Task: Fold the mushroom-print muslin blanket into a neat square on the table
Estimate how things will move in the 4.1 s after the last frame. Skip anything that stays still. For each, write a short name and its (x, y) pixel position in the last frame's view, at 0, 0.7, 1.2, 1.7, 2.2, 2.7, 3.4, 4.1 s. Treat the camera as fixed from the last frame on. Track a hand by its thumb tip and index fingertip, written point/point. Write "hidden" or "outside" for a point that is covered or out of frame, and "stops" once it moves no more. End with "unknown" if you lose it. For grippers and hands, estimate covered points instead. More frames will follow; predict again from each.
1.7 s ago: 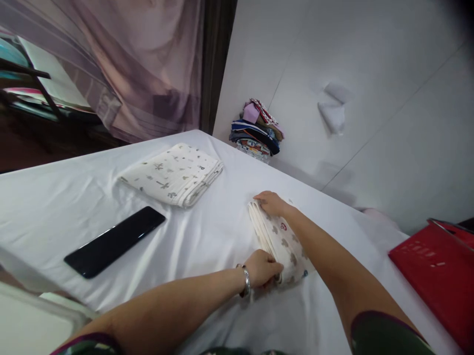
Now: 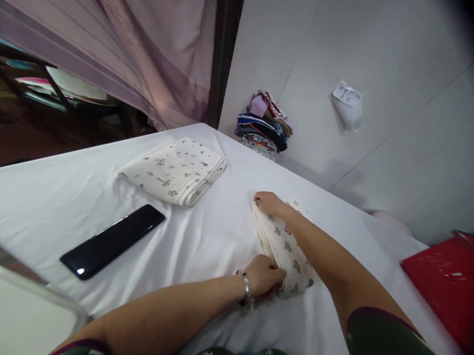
mushroom-print muslin blanket: (285, 247) (292, 239) (287, 244) (287, 241) (292, 243) (290, 240) (297, 234) (295, 232)
left hand: (284, 275)/(278, 286) (284, 272)/(277, 284) (284, 273)/(277, 282) (286, 271)/(276, 281) (284, 260)/(271, 271) (269, 199)/(259, 194) (271, 220)/(256, 225) (270, 223)/(257, 209)
right hand: (259, 203)/(254, 204) (255, 211)/(253, 200) (272, 213)/(273, 200) (291, 224)/(294, 210) (325, 242)/(325, 237) (333, 252)/(329, 238) (331, 230)/(335, 226) (333, 256)/(335, 244)

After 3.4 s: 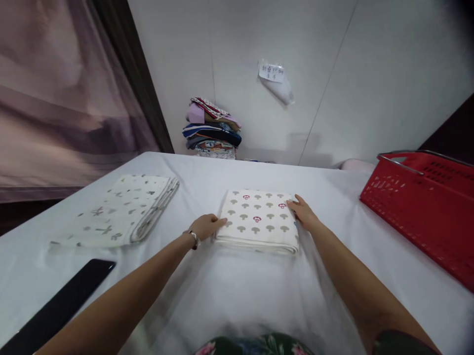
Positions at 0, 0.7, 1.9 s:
left hand: (227, 219)/(218, 229) (229, 222)/(217, 214) (230, 244)/(231, 224)
right hand: (287, 202)/(294, 196) (290, 225)/(296, 212) (295, 253)/(289, 243)

